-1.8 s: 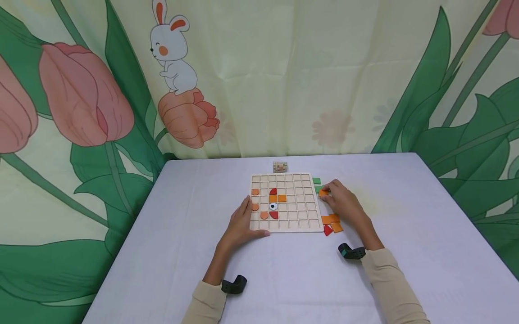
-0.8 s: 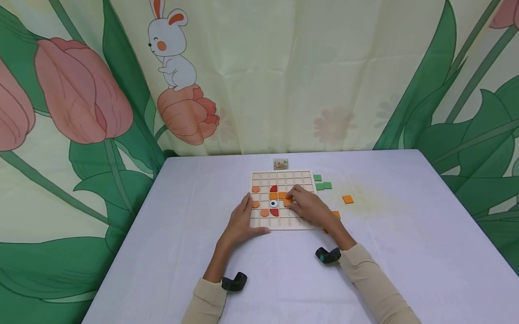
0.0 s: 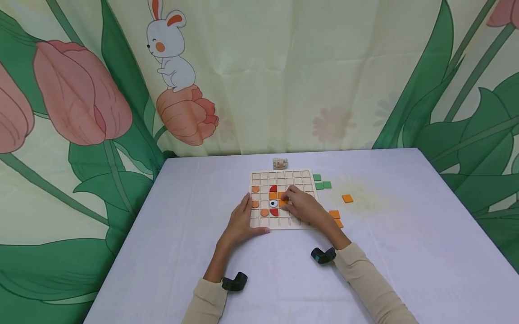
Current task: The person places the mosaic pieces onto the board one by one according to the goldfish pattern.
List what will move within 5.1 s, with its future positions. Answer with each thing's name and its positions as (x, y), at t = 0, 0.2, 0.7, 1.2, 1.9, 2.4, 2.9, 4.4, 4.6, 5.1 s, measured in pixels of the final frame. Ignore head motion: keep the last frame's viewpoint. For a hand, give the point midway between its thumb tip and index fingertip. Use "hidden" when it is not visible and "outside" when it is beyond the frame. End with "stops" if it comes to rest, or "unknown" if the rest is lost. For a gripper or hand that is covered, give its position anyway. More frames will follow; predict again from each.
orange square tile: (347, 198) (347, 198) (347, 198) (347, 198) (347, 198) (347, 198) (347, 198) (325, 201) stops
right hand: (284, 205) (284, 205) (284, 205) (284, 205) (301, 200) (326, 195) (346, 198) (327, 202) (323, 201) (327, 201)

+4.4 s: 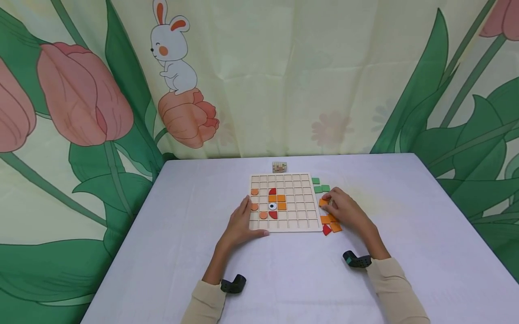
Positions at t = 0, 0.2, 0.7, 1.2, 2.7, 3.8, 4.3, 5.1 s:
orange square tile: (324, 203) (322, 202) (324, 202) (321, 201) (283, 213) stops
right hand: (326, 205) (322, 204) (326, 204) (324, 203) (285, 216) (285, 217) (289, 214) (325, 213)

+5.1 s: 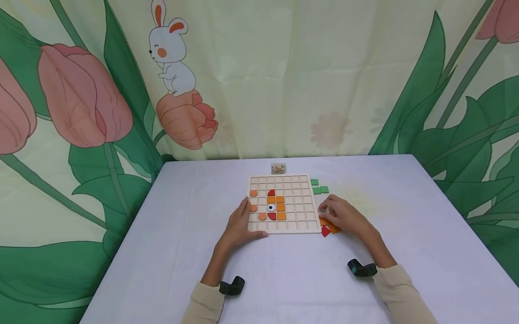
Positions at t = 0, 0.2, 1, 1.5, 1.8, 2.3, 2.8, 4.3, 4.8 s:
orange square tile: (332, 218) (332, 218) (331, 219) (331, 215) (331, 213) (321, 205) (304, 203) (291, 194) (290, 199)
right hand: (323, 214) (327, 216) (330, 219) (332, 217) (333, 215) (322, 207) (304, 204) (290, 200) (291, 200)

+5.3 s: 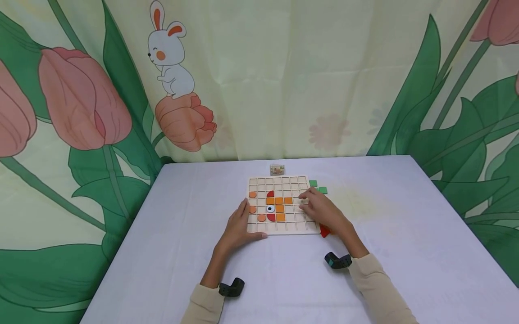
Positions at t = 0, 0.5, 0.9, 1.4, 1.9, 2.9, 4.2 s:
orange square tile: (322, 222) (322, 222) (323, 221) (322, 219) (321, 213) (302, 210) (289, 208)
right hand: (302, 204) (322, 211) (327, 221) (325, 220) (324, 215) (303, 212) (290, 211)

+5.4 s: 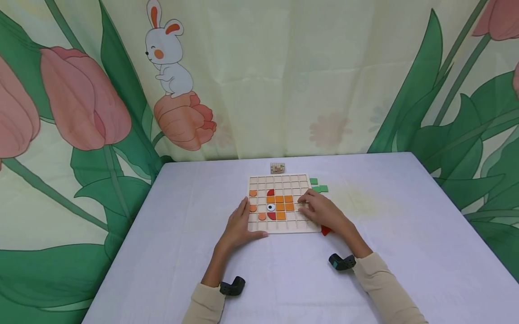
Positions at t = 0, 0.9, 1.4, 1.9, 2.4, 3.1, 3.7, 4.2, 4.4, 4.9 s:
orange square tile: (333, 229) (333, 229) (333, 226) (334, 222) (333, 219) (323, 213) (303, 213) (294, 214) stops
right hand: (301, 207) (323, 216) (332, 226) (334, 224) (334, 220) (324, 215) (304, 216) (293, 217) stops

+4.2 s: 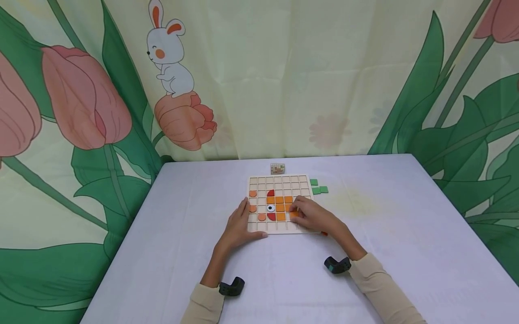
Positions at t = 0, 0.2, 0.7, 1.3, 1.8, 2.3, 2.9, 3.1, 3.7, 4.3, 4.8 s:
green square tile: (316, 190) (316, 190) (316, 190) (316, 190) (316, 190) (317, 191) (317, 192) (317, 192) (313, 187) (299, 184) (295, 184)
right hand: (293, 218) (291, 218) (290, 219) (289, 218) (298, 209) (317, 194) (319, 193) (319, 194) (316, 188) (300, 184) (297, 185)

